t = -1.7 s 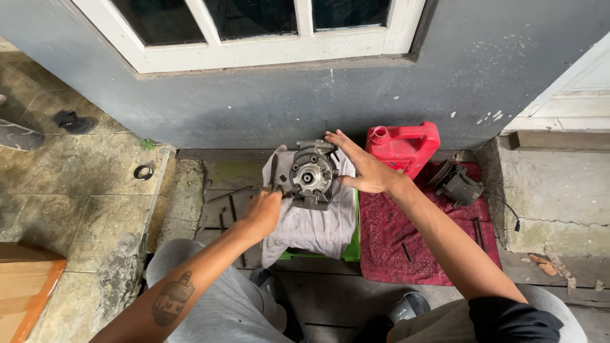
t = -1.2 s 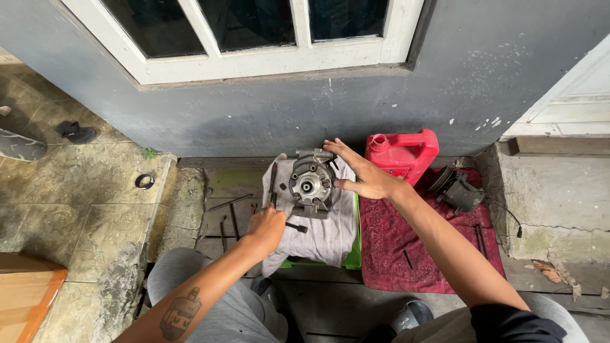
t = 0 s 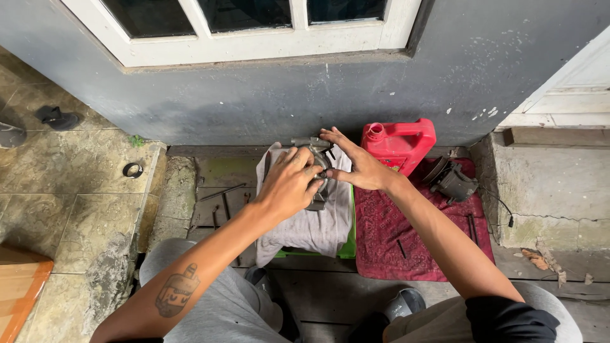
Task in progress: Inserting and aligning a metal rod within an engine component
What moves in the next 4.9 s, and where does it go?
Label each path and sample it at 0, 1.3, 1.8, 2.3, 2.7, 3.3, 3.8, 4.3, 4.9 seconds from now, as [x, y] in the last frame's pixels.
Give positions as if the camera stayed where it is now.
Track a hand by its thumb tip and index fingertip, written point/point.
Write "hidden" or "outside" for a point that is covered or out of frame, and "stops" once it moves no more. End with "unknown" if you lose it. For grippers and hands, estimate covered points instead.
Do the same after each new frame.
long dark metal bolt: [321, 175] [322, 178] [307, 165] [328, 143] [359, 148] [356, 161] [361, 181] [347, 166] [347, 168]
left hand: [318, 181]/[318, 171] [316, 182]/[318, 174] [297, 166]/[294, 159] [318, 148]/[317, 135] [359, 153]/[359, 140] [357, 169]/[357, 151] [351, 190]/[356, 179] [344, 170]/[343, 162] [346, 169]/[348, 161]
right hand: [328, 176]/[322, 138] [327, 175]/[322, 138] [328, 176]/[321, 138] [344, 157]/[343, 116] [358, 146]/[361, 138] [349, 160]/[345, 166] [347, 178]/[353, 176] [347, 170]/[345, 174] [342, 173]/[339, 170]

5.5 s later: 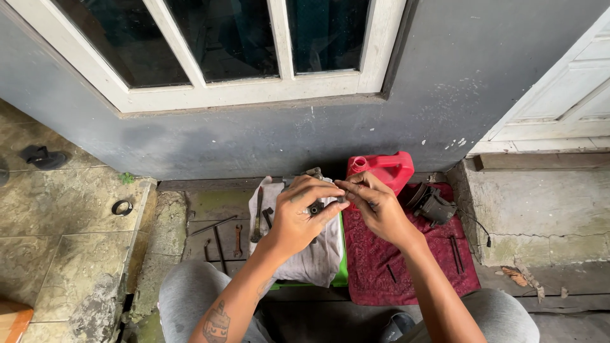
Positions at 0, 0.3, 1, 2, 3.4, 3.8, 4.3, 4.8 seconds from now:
long dark metal bolt: [342, 195] [355, 182] [345, 203] [347, 179] [343, 199] [344, 199] [345, 197] [338, 190]
left hand: [342, 201]/[343, 193] [326, 188]/[327, 181] [339, 200]/[340, 194] [322, 189]/[318, 179] [346, 203]/[346, 197] [344, 201]/[344, 199] [345, 200]/[346, 197] [340, 194]/[337, 189]
right hand: [348, 194]/[340, 186] [367, 188]/[370, 166] [343, 210]/[343, 204] [373, 182]/[375, 177] [343, 190]/[342, 184] [343, 189]/[341, 182] [342, 190]/[341, 182] [341, 194]/[334, 171]

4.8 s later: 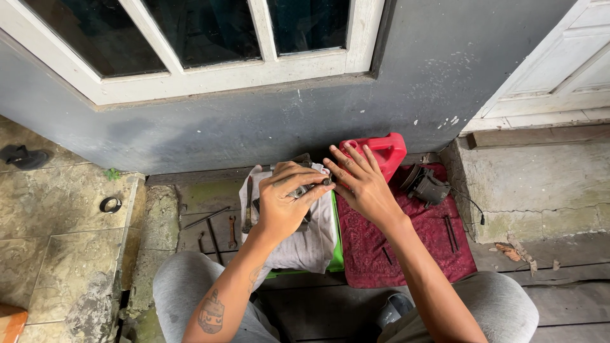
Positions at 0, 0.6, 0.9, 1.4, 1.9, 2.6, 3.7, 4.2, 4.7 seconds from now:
long dark metal bolt: [329, 179] [331, 183] [333, 186] [335, 167] [323, 187] [321, 180] [330, 163] [329, 185] [332, 187]
left hand: [330, 184]/[326, 179] [331, 188]/[328, 184] [332, 190]/[330, 187] [304, 171]/[302, 165] [319, 181]/[318, 172] [304, 168]/[318, 155] [306, 173]/[303, 164] [334, 194]/[328, 184] [332, 192]/[333, 186]
right hand: [332, 183]/[324, 159] [336, 175]/[326, 162] [336, 174]/[328, 163] [361, 174]/[364, 166] [327, 197]/[327, 193] [329, 194]/[327, 191] [364, 164]/[362, 158] [325, 199]/[332, 197] [329, 193]/[331, 197]

